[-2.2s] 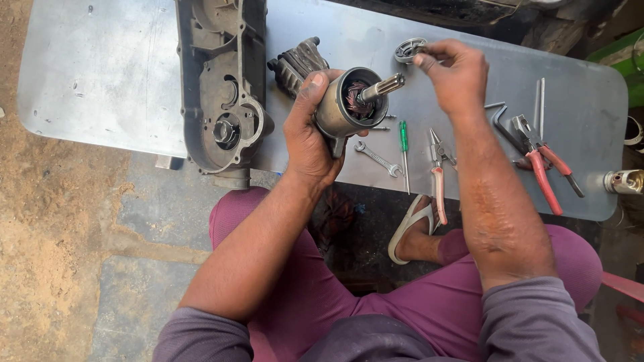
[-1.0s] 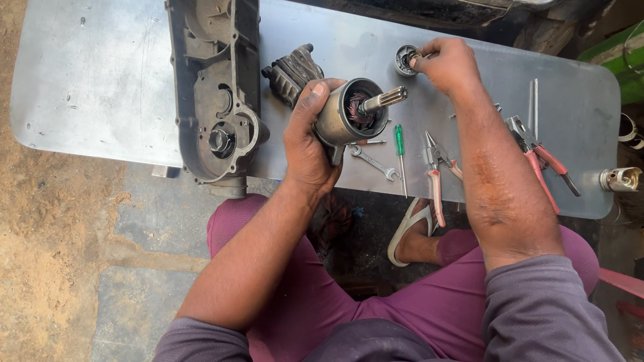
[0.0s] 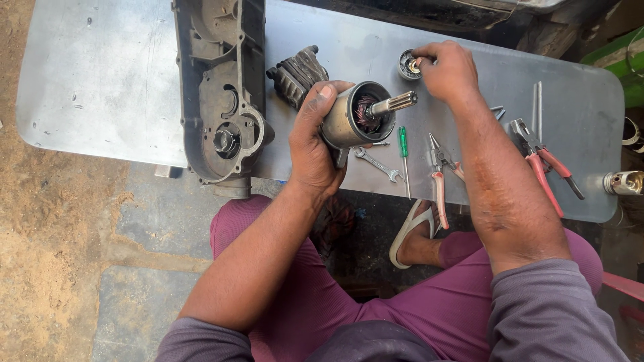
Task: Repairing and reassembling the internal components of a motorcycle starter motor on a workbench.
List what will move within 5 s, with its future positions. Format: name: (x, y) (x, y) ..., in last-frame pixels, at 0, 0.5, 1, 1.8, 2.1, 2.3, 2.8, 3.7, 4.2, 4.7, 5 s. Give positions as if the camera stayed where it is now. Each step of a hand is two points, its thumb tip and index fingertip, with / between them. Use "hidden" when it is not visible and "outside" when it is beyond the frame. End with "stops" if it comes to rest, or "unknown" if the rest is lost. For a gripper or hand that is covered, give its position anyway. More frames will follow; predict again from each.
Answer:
right hand: (419, 60)/(417, 51) (422, 67)/(421, 50) (425, 75)/(423, 67) (424, 71)/(420, 56) (425, 69)/(417, 58) (423, 67)/(419, 56) (422, 69)/(419, 63) (434, 54)/(434, 59) (425, 68)/(427, 56) (430, 64)/(429, 56) (424, 67)/(425, 58)

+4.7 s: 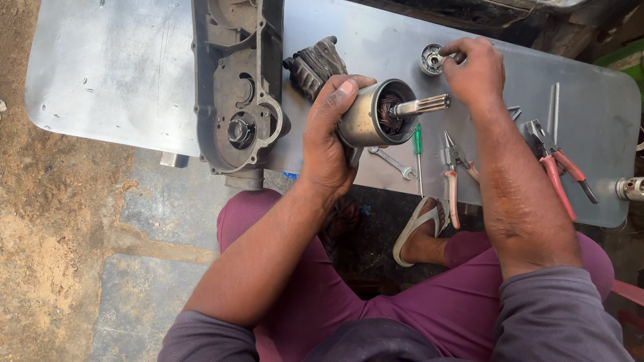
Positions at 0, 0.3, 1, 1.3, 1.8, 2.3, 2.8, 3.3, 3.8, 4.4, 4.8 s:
cylindrical metal starter motor body with shaft: (378, 114) (378, 114) (378, 116) (381, 117) (398, 127) (422, 150) (419, 154) (413, 153) (416, 161) (430, 173) (454, 189)
round grey motor end cap: (433, 59) (431, 60) (435, 62) (424, 67) (504, 116) (484, 144) (481, 151) (472, 156) (448, 165) (464, 179) (500, 196)
left hand: (343, 87)/(371, 84) (343, 87)/(371, 84) (346, 89)/(375, 88) (349, 89)/(379, 87) (375, 97)/(395, 101) (410, 123)/(418, 126) (413, 128)/(412, 132) (413, 129)/(408, 132) (419, 139)/(413, 141) (428, 159)/(424, 150) (437, 197)/(415, 113)
right hand: (445, 62)/(443, 54) (438, 65)/(439, 55) (433, 60)/(441, 58) (424, 65)/(439, 59) (523, 119)/(504, 95) (503, 169)/(493, 122) (499, 178)/(492, 129) (485, 178)/(486, 136) (461, 181)/(459, 152) (465, 208)/(479, 167) (455, 228)/(492, 176)

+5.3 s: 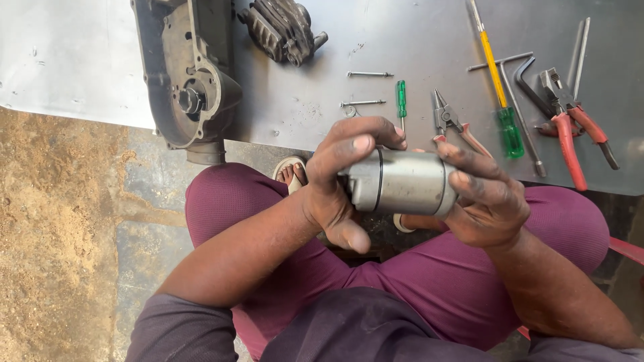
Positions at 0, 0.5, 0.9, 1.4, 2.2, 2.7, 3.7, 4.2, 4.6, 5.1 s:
cylindrical metal starter motor body with shaft: (397, 181) (400, 128) (385, 135) (382, 132) (384, 137) (391, 140) (387, 125) (408, 129) (357, 71) (333, 56)
round grey motor end cap: (448, 188) (440, 131) (418, 137) (416, 133) (423, 141) (428, 146) (413, 140) (417, 150) (358, 73) (337, 54)
left hand: (366, 246)/(362, 138) (402, 119)/(397, 82) (379, 104)/(387, 104) (369, 100)/(382, 102) (365, 102)/(385, 104) (367, 93)/(395, 112) (408, 141)/(378, 82) (418, 182)/(409, 85) (375, 113)/(357, 32) (351, 83)/(322, 15)
right hand: (406, 228)/(451, 181) (425, 158)/(437, 102) (403, 159)/(419, 125) (411, 164)/(424, 107) (411, 173)/(431, 115) (402, 174)/(422, 121) (400, 152)/(407, 113) (392, 186)/(441, 117) (472, 98)/(475, 91) (389, 106)/(377, 92)

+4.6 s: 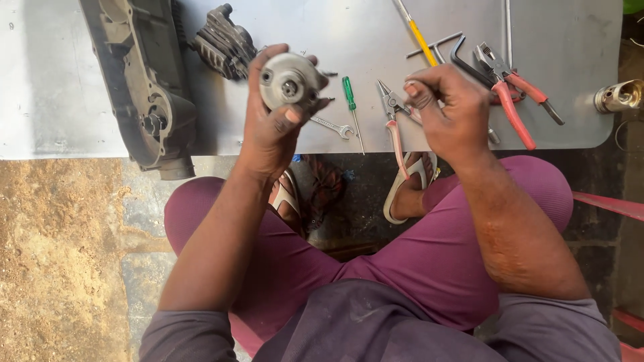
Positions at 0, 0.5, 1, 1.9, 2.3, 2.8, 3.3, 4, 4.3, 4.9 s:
cylindrical metal starter motor body with shaft: (288, 82) (265, 73) (297, 95) (332, 120) (330, 126) (329, 127) (330, 128) (335, 127) stops
round grey motor end cap: (289, 84) (268, 71) (302, 88) (338, 102) (334, 102) (333, 104) (333, 107) (340, 108) stops
long thin steel bolt: (324, 101) (319, 102) (409, 42) (359, 106) (344, 116) (341, 117) (342, 121) (347, 126) stops
left hand: (302, 117)/(288, 48) (282, 94)/(252, 39) (290, 107)/(293, 55) (327, 102)/(340, 87) (318, 95)/(338, 90) (320, 94)/(333, 94) (316, 96)/(334, 96) (327, 100)/(341, 93) stops
right hand: (412, 89)/(414, 82) (347, 109)/(332, 98) (397, 81)/(423, 1) (359, 113)/(359, 95) (352, 124)/(347, 112) (346, 127)/(347, 116) (343, 135)/(349, 109) (355, 136)/(353, 123) (348, 141)/(363, 122) (343, 144)/(359, 122)

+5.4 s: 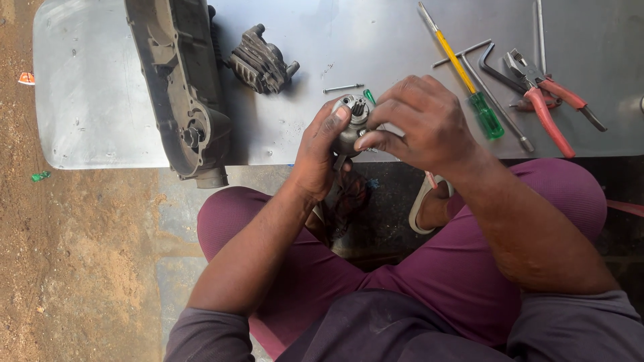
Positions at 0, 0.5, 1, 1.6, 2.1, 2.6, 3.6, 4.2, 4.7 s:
cylindrical metal starter motor body with shaft: (350, 131) (315, 105) (339, 123) (356, 130) (351, 129) (332, 116) stops
round grey motor end cap: (354, 115) (317, 101) (352, 129) (373, 135) (370, 134) (350, 118) (359, 124) stops
long thin steel bolt: (362, 132) (335, 113) hidden hidden hidden hidden hidden hidden hidden
long thin steel bolt: (343, 87) (345, 90) (468, 19) (410, 103) (386, 111) (374, 110) (368, 120) stops
left hand: (339, 110)/(353, 101) (328, 119)/(316, 77) (367, 155)/(348, 96) (379, 162)/(365, 105) (377, 159)/(360, 103) (365, 138)/(334, 89) (369, 141)/(347, 95) (364, 135)/(343, 92) (362, 136)/(342, 92)
right hand: (360, 141)/(377, 122) (350, 97)/(342, 80) (486, 35)/(487, 14) (405, 116)/(422, 69) (390, 117)/(398, 97) (399, 114)/(403, 96) (372, 126)/(376, 115) (366, 121)/(373, 110) (369, 125)/(373, 114)

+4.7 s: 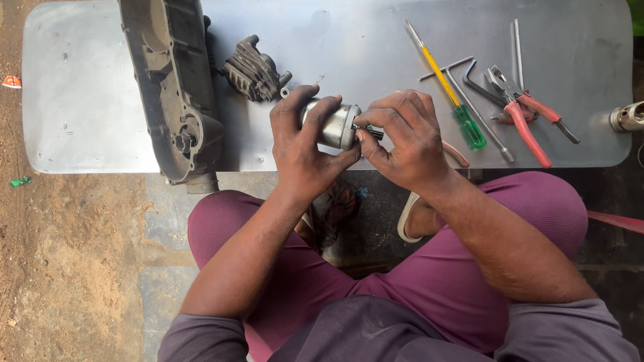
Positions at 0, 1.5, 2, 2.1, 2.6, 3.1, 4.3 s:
right hand: (361, 133)/(365, 122) (356, 127)/(362, 112) (357, 123)/(363, 114) (356, 120)/(362, 112) (354, 120)/(366, 110) (351, 122)/(360, 112) (352, 123)/(360, 109)

